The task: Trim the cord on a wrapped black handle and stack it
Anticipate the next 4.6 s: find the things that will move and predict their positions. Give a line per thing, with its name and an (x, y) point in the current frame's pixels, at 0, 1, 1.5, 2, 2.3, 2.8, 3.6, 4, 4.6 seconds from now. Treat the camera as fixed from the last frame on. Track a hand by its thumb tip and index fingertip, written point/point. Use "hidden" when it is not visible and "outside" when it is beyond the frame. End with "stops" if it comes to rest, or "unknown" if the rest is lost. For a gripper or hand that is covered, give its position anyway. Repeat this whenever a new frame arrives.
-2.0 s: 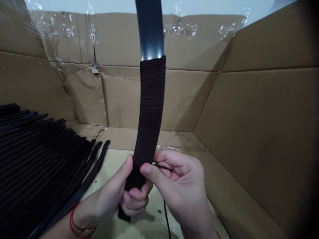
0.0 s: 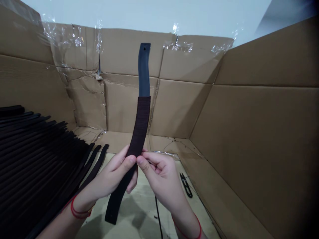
black handle with brown cord wrap: (141, 127) (152, 151) (140, 160) stops
black thread snips: (186, 185) (186, 185) (186, 185) (186, 185) (186, 185) (176, 184) (159, 204) (155, 204) (154, 200)
length of dark cord: (158, 214) (159, 180) outside outside outside outside outside outside outside
left hand: (134, 155)/(143, 152) (155, 175)/(155, 177) (143, 176)/(144, 180) (142, 177)/(144, 182) stops
right hand: (136, 153)/(135, 173) (158, 181)/(156, 184) (178, 184)/(184, 184) (181, 183)/(180, 175) (191, 179)/(197, 181) (173, 184)/(176, 184) (152, 197)/(150, 200) (147, 199)/(144, 201) (146, 196)/(144, 201)

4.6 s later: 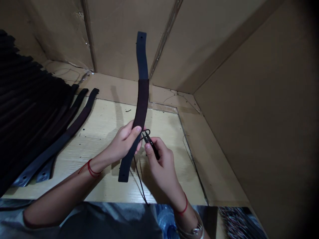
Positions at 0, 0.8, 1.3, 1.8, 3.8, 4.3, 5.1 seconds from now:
black handle with brown cord wrap: (143, 105) (143, 107) (143, 107) (134, 102) (136, 101) (136, 99) (140, 101)
black thread snips: (152, 145) (151, 144) (148, 146) (160, 156) hidden (144, 143) (158, 144)
left hand: (142, 125)/(144, 131) (142, 124)/(145, 131) (144, 127)/(144, 132) (138, 120)/(138, 124) (137, 122)/(140, 127) (136, 122)/(140, 126) (137, 125)/(142, 130)
right hand: (146, 143)/(143, 146) (145, 143)/(143, 146) (144, 142)/(140, 150) (156, 153)/(152, 159) (182, 220)/(172, 215) (141, 141)/(137, 152) (146, 137)/(148, 144)

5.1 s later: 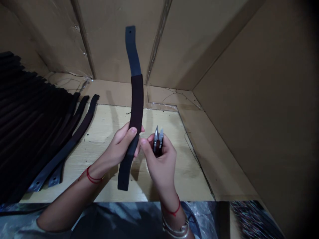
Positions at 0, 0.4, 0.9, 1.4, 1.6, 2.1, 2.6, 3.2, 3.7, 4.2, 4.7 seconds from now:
black handle with brown cord wrap: (137, 104) (144, 110) (141, 107) (142, 107) (144, 107) (142, 107) (141, 108) (141, 106) (141, 107) (153, 115) (146, 113)
black thread snips: (158, 143) (160, 141) (150, 150) (150, 151) (152, 155) (152, 158) (151, 159) (152, 157) (153, 160) (153, 157) (153, 161)
left hand: (136, 127)/(142, 131) (140, 134)/(149, 136) (139, 132)/(147, 131) (140, 134)/(147, 132) (132, 132)/(149, 132) (140, 139)/(149, 132) (141, 139)/(150, 133) (140, 137)/(149, 133) (140, 143)/(150, 134) (142, 146)/(152, 140) (140, 147)/(149, 136)
right hand: (145, 137)/(148, 144) (145, 135)/(149, 140) (145, 148)/(142, 164) (144, 147)/(141, 163) (145, 148)/(142, 164) (145, 152)/(144, 169) (146, 153)/(146, 172) (145, 152)/(143, 168) (145, 153)/(144, 170) (147, 150)/(147, 169) (145, 155)/(145, 172)

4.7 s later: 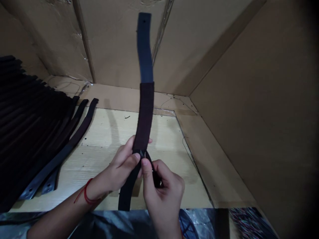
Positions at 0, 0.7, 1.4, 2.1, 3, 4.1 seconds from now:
black handle with brown cord wrap: (146, 118) (153, 124) (143, 118) (144, 119) (143, 120) (147, 122)
left hand: (140, 152)/(149, 141) (144, 161)/(153, 145) (140, 157)/(146, 140) (141, 160)/(148, 141) (141, 160)/(148, 141) (143, 159)/(150, 144)

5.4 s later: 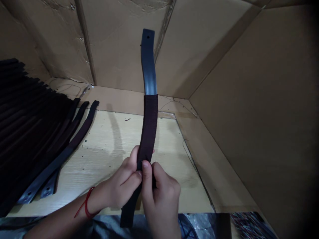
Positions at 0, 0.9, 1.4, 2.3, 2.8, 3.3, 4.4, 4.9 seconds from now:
black handle with brown cord wrap: (150, 128) (148, 128) (134, 119) (92, 125) (46, 114) outside outside outside
black thread snips: (153, 175) (153, 174) (152, 181) (85, 183) (12, 154) hidden (136, 132) (135, 137)
left hand: (143, 166)/(152, 149) (142, 166)/(150, 149) (133, 139)/(141, 146) (72, 148)/(85, 152) outside/(9, 164) unknown
right hand: (146, 163)/(147, 183) (146, 160)/(145, 181) (149, 174)/(152, 193) (67, 182)/(67, 174) outside unknown

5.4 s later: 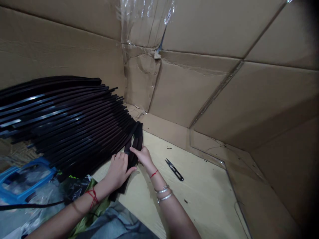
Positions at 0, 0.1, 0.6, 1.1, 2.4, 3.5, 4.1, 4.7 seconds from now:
black handle with brown cord wrap: (136, 153) (136, 153) (134, 153) (133, 153) (131, 151) (128, 149) (129, 147) (130, 146)
black handle with brown cord wrap: (133, 150) (133, 150) (130, 149) (129, 150) (127, 148) (124, 146) (125, 143) (125, 143)
left hand: (135, 165)/(128, 158) (132, 162)/(128, 159) (122, 157)/(124, 146) (123, 160)/(122, 146) (126, 168)/(122, 149) (113, 170)/(112, 154) (115, 167)/(114, 152) (86, 126)/(85, 114)
right hand: (131, 148)/(134, 147) (131, 149)/(134, 148) (131, 149)/(136, 146) (131, 150)/(141, 145) (127, 150)/(138, 144) (123, 153)/(126, 151) (119, 153)/(126, 147) (122, 154)/(124, 151)

